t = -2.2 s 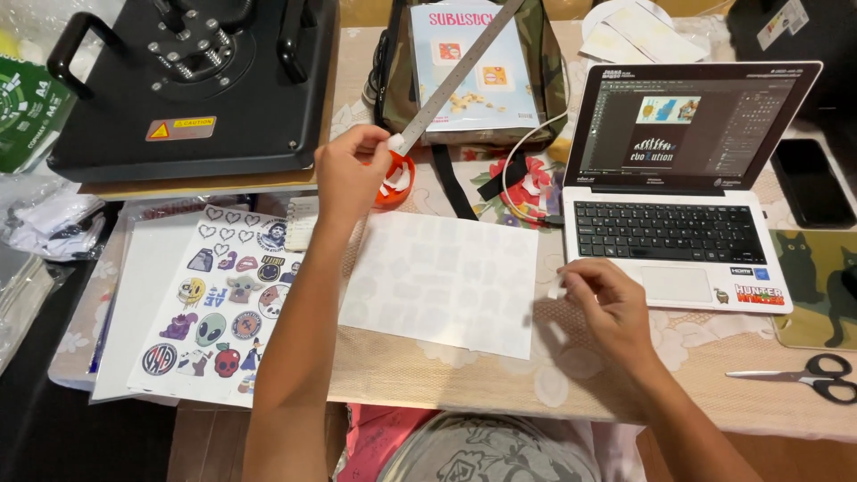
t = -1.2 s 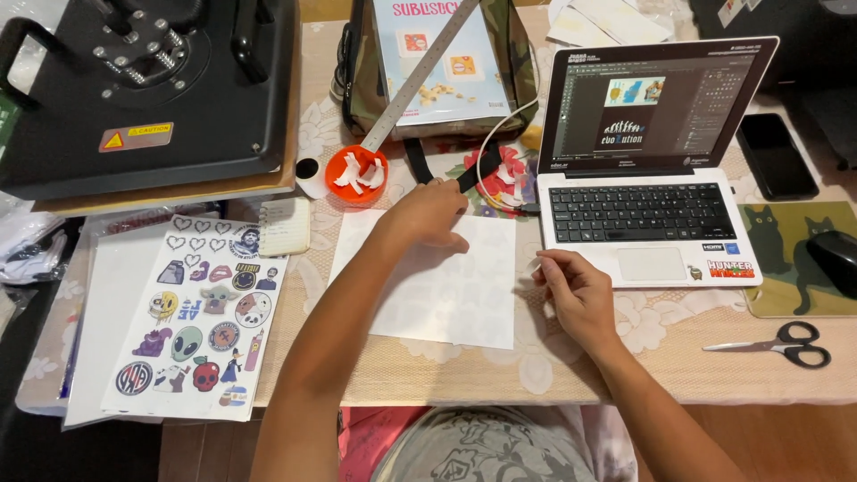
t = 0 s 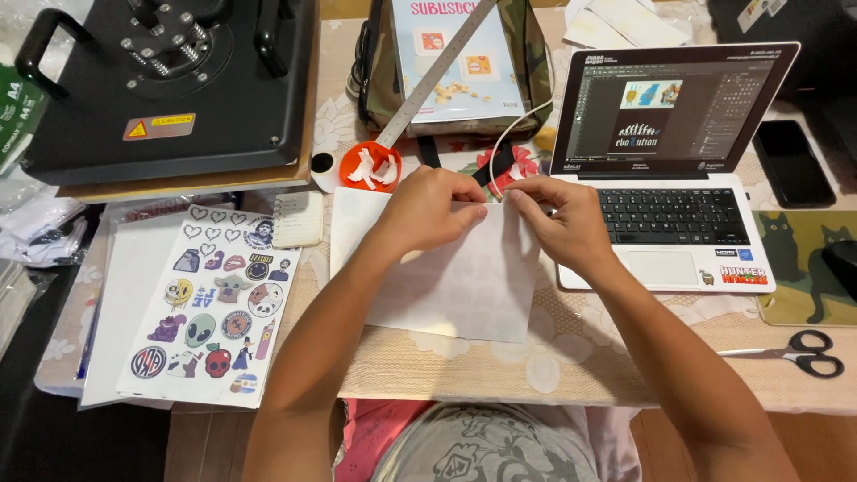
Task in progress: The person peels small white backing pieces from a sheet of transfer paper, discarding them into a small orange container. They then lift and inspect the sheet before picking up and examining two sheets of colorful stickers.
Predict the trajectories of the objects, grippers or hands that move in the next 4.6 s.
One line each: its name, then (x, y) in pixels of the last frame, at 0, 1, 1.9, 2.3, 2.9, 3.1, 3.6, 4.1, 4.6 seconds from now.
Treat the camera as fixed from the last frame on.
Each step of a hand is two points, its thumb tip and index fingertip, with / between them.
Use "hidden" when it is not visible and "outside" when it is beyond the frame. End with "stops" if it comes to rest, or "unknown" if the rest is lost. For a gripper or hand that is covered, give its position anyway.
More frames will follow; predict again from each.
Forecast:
white transfer paper sheet: (437, 268) (435, 265) (435, 259) (439, 236) (484, 143) (501, 117) (491, 69) (485, 77) (507, 117)
left hand: (479, 211)/(486, 206) (481, 207)/(486, 204) (488, 209)/(496, 205) (482, 187)/(490, 185) (436, 129)/(439, 118) (406, 117)/(417, 108) (420, 132)/(366, 60) (408, 110)/(357, 58) (478, 207)/(470, 111)
right hand: (515, 191)/(506, 185) (511, 222)/(503, 201) (501, 216)/(505, 199) (509, 209)/(516, 155) (561, 121)/(582, 114) (611, 86)/(636, 79) (569, 132)/(591, 115) (548, 128)/(598, 81) (554, 116)/(575, 80)

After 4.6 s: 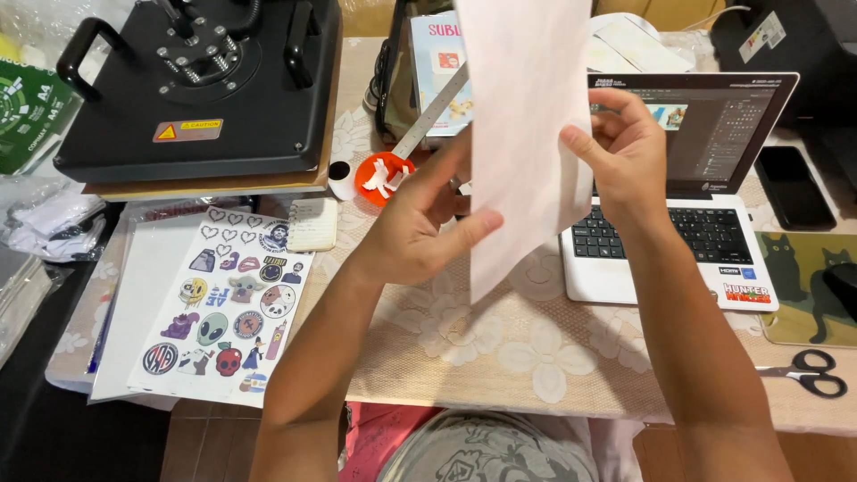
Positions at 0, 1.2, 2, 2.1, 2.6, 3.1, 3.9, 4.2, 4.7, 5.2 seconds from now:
white transfer paper sheet: (526, 127) (481, 113) (480, 107) (483, 107) (483, 100) (467, 103) (490, 91) (500, 94) (494, 85) (532, 80)
left hand: (494, 211)/(490, 121) (448, 161)/(427, 105) (443, 165)/(427, 126) (444, 170)/(428, 129) (421, 155)/(411, 120) (413, 135)/(407, 111) (441, 124)/(420, 89) (432, 103)/(410, 58) (433, 88)/(409, 63) (456, 84)/(418, 38)
right hand: (565, 131)/(585, 99) (550, 140)/(574, 102) (546, 138)/(574, 105) (548, 138)/(576, 109) (569, 144)/(579, 131) (565, 130)/(568, 121) (582, 109)/(592, 118) (593, 104)/(595, 106) (594, 103)/(600, 107) (616, 108)/(616, 93)

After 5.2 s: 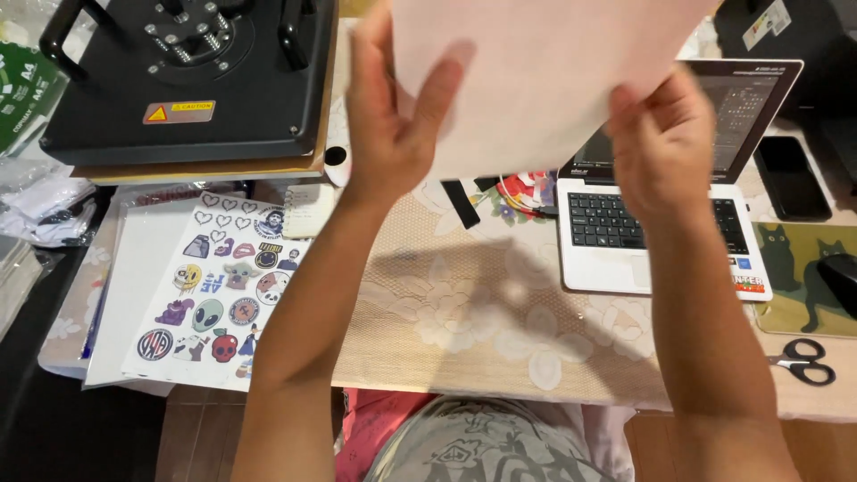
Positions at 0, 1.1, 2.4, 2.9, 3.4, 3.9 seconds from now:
white transfer paper sheet: (536, 60) (538, 85) (490, 127) (462, 170) (462, 294) (466, 79)
left hand: (458, 63)/(419, 13) (384, 124)/(387, 85) (412, 169)/(397, 155) (423, 205)/(407, 185) (423, 300)/(381, 254) (389, 131)/(356, 91)
right hand: (621, 92)/(620, 76) (636, 112)/(653, 113) (555, 168)/(579, 154) (518, 211)/(534, 175) (503, 318)/(518, 258) (522, 106)/(534, 54)

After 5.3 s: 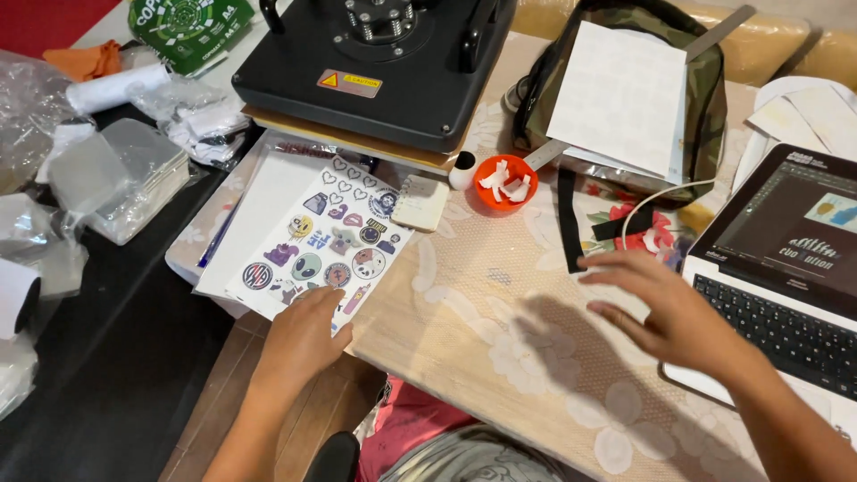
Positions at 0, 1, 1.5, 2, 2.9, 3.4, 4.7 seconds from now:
colorful sticker sheet: (325, 241) (326, 294) (518, 313) (548, 328) (537, 329) stops
left hand: (347, 328)/(341, 294) (340, 356)/(339, 340) (563, 403)/(557, 409) (529, 373)/(519, 334) (262, 235)/(227, 231) (231, 223)/(221, 226) (221, 225)/(225, 224)
right hand: (594, 309)/(575, 284) (430, 218)/(424, 213) (596, 256)/(571, 259) (582, 286)/(623, 243) (585, 325)/(624, 264) (583, 326)/(620, 270) (577, 324)/(609, 273)

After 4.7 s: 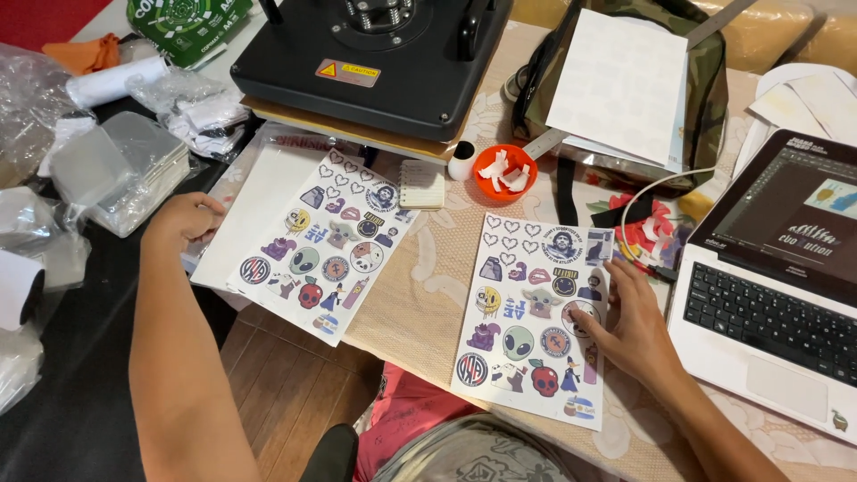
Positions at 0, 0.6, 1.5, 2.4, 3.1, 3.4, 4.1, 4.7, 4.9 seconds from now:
pink Sublistick paper package: hidden hidden (262, 178) (280, 191) (224, 172) (83, 111) (525, 180) (522, 193) (211, 114)
left hand: (220, 218)/(225, 216) (219, 220)/(222, 224) (216, 202)/(194, 196) (246, 204)/(224, 213) (163, 172)/(151, 161) (70, 141)/(34, 113) (332, 146)/(318, 146) (400, 220)/(395, 209) (163, 173)/(131, 144)
right hand: (574, 313)/(606, 262) (573, 315)/(605, 264) (571, 310)/(597, 261) (570, 307)/(598, 264) (571, 309)/(594, 266) (573, 311)/(596, 266) (660, 255)/(647, 193) (671, 244)/(674, 201) (673, 282)/(672, 247)

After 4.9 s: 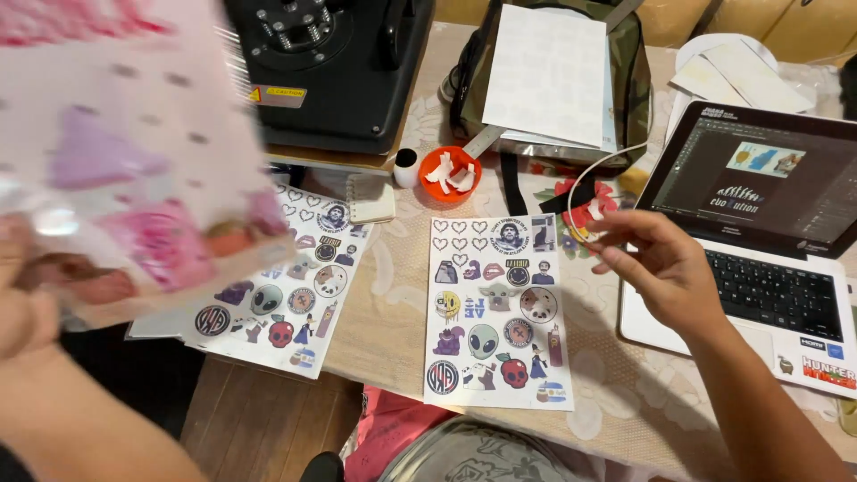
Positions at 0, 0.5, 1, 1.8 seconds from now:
pink Sublistick paper package: (120, 154) (37, 212) (194, 71) (158, 260)
left hand: (74, 223)/(32, 197) outside (162, 115)/(141, 114) (99, 264)/(83, 242)
right hand: (606, 256)/(600, 223) (556, 324)/(546, 301) (554, 322)/(544, 303) (554, 327)/(543, 307)

